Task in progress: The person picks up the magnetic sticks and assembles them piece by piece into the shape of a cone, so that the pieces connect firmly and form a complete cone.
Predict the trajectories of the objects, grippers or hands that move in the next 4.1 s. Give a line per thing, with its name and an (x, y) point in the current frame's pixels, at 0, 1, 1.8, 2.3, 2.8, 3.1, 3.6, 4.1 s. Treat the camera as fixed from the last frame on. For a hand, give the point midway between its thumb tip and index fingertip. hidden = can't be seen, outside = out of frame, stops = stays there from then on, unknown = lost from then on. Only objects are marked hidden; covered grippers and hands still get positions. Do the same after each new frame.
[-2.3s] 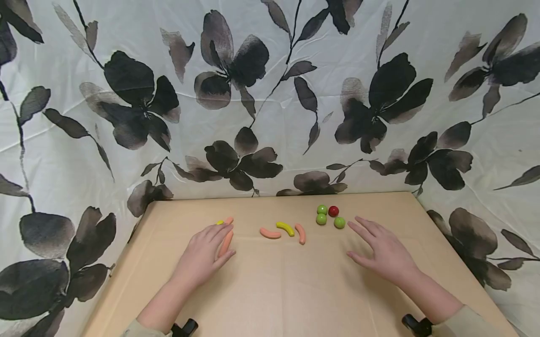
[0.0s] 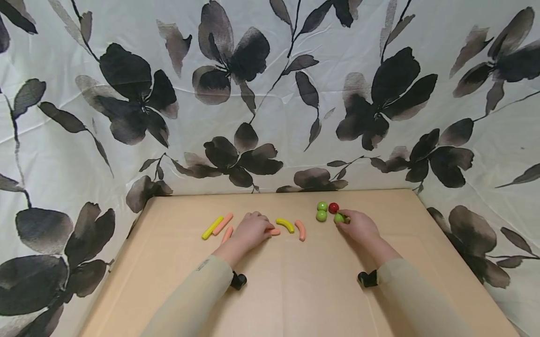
pink curved magnetic stick: (273, 232) (263, 255) (259, 262) (258, 259) (260, 257) (261, 255) stops
green magnetic ball: (339, 219) (335, 233) (331, 242) (328, 241) (321, 240) (313, 242) (295, 245) (282, 248)
left hand: (272, 234) (263, 257) (256, 257) (256, 258) (259, 257) (261, 252) (264, 252) (266, 254)
right hand: (337, 219) (332, 234) (329, 242) (325, 242) (317, 242) (308, 244) (290, 247) (278, 251)

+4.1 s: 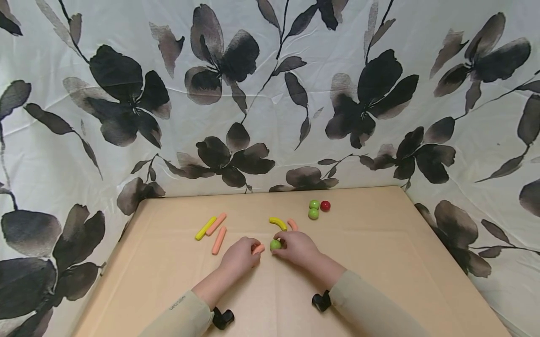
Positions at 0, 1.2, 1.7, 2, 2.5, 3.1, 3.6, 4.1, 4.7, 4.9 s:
yellow curved magnetic stick: (278, 223) (278, 223) (278, 223) (278, 223) (277, 220) (277, 221) (279, 221) (290, 238) (289, 246) (288, 246)
right hand: (272, 249) (268, 246) (279, 236) (286, 227) (277, 222) (277, 223) (277, 223) (288, 240) (288, 250) (286, 250)

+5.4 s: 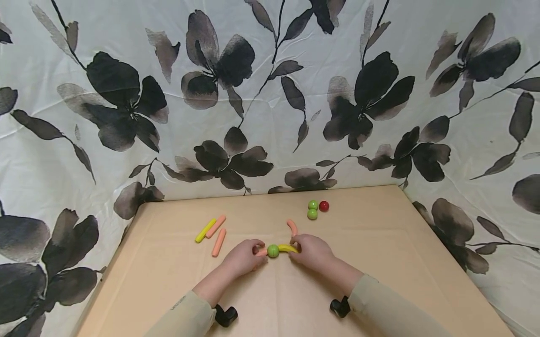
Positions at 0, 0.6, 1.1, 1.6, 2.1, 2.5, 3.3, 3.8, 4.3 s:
pink curved magnetic stick: (261, 254) (258, 265) (256, 275) (263, 281) (268, 283) stops
green magnetic ball: (273, 251) (273, 249) (266, 251) (261, 256) (262, 260) (263, 264) stops
yellow curved magnetic stick: (289, 249) (289, 250) (280, 246) (269, 246) (266, 248) (267, 246) (270, 248) stops
left hand: (265, 254) (276, 251) (270, 253) (265, 254) (265, 253) (263, 248) (269, 249) (271, 252) (270, 253)
right hand: (289, 252) (294, 257) (285, 251) (274, 245) (270, 244) (277, 235) (312, 220) stops

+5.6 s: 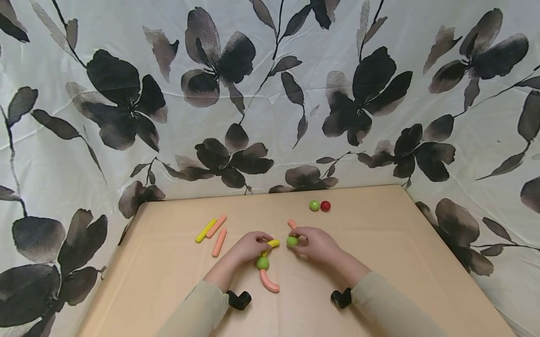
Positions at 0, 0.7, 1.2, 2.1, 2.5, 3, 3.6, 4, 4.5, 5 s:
pink curved magnetic stick: (267, 284) (267, 284) (267, 284) (287, 285) stops
green magnetic ball: (262, 263) (262, 263) (262, 263) (272, 271) stops
green magnetic ball: (292, 242) (285, 244) (286, 244) (278, 241) stops
pink curved magnetic stick: (293, 225) (293, 225) (293, 225) (293, 225) (293, 225) (293, 225) (293, 225) (292, 225) (292, 229) (290, 237)
right hand: (289, 245) (282, 246) (284, 245) (278, 242) (288, 232) (295, 227) (292, 228) (291, 227) (289, 231) (288, 238)

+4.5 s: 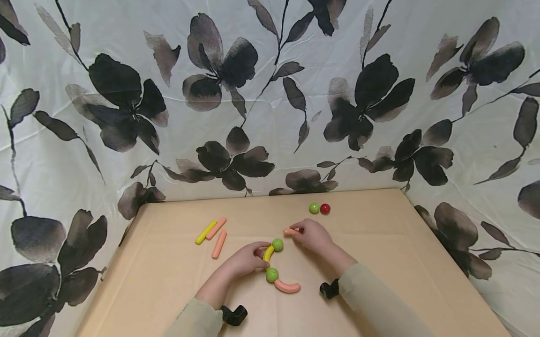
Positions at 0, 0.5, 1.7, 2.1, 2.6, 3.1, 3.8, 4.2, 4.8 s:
pink curved magnetic stick: (287, 288) (287, 288) (287, 288) (287, 288) (297, 287) (305, 282) stops
green magnetic ball: (272, 274) (272, 274) (272, 274) (272, 274) (279, 282) (288, 284) stops
yellow curved magnetic stick: (267, 256) (268, 256) (267, 262) (267, 262) (267, 268) (271, 276) stops
green magnetic ball: (278, 244) (278, 244) (278, 244) (278, 244) (271, 249) (269, 256) stops
pink curved magnetic stick: (292, 232) (291, 240) (295, 243) (295, 242) (284, 240) (275, 244) stops
left hand: (269, 257) (269, 258) (278, 242) (281, 244) (275, 247) (270, 250) (274, 242) stops
right hand: (289, 234) (288, 242) (300, 249) (299, 248) (288, 242) (281, 241) (296, 222) (312, 209) (311, 209)

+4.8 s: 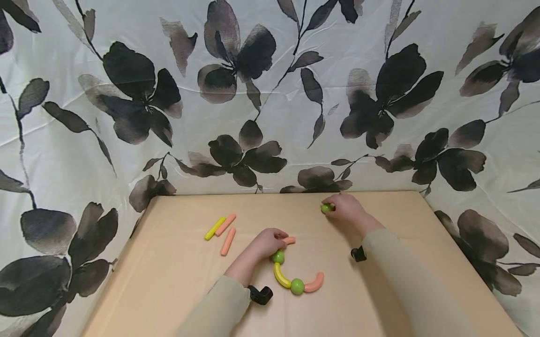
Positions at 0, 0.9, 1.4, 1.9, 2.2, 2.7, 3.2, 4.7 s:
green magnetic ball: (326, 208) (318, 215) (312, 231) (306, 239) (303, 241) stops
right hand: (324, 209) (315, 217) (308, 233) (303, 241) (300, 243) (298, 241) (304, 250) (316, 276)

